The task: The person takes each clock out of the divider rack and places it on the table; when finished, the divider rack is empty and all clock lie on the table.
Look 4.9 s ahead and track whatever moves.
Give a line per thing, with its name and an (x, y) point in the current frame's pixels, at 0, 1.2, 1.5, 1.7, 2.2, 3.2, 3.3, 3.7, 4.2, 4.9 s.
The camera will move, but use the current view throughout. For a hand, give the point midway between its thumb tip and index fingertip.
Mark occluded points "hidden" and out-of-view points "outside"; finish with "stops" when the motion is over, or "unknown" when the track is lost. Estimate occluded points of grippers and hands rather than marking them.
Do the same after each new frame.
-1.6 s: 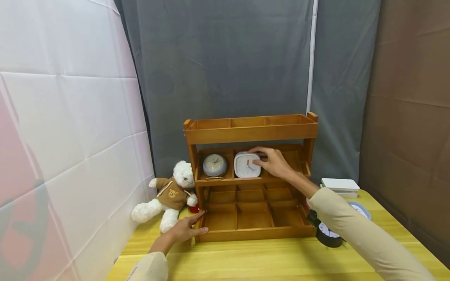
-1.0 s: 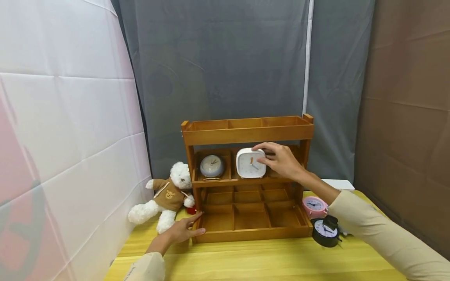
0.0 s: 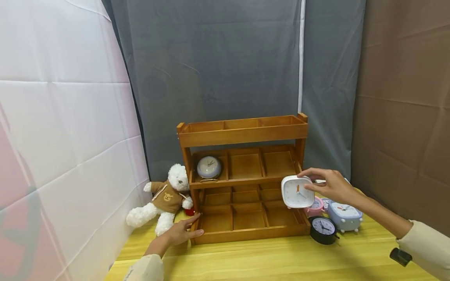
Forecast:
white square alarm clock: (297, 192) (365, 242) (371, 249) (371, 248) (367, 245) (361, 247) stops
right hand: (290, 182) (350, 226) (355, 232) (356, 231) (353, 230) (354, 226) (352, 225) (342, 219) (317, 206) (279, 190)

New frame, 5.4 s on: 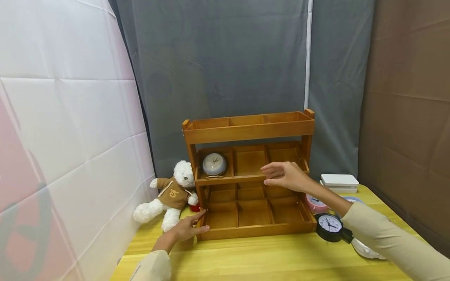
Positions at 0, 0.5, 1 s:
right hand: (253, 176) (229, 166) (211, 161)

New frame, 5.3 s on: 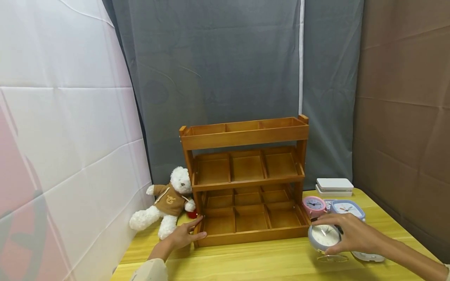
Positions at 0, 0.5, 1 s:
round gray clock with gold stand: (324, 237) (339, 254) (341, 255)
right hand: (307, 237) (320, 254) (322, 253)

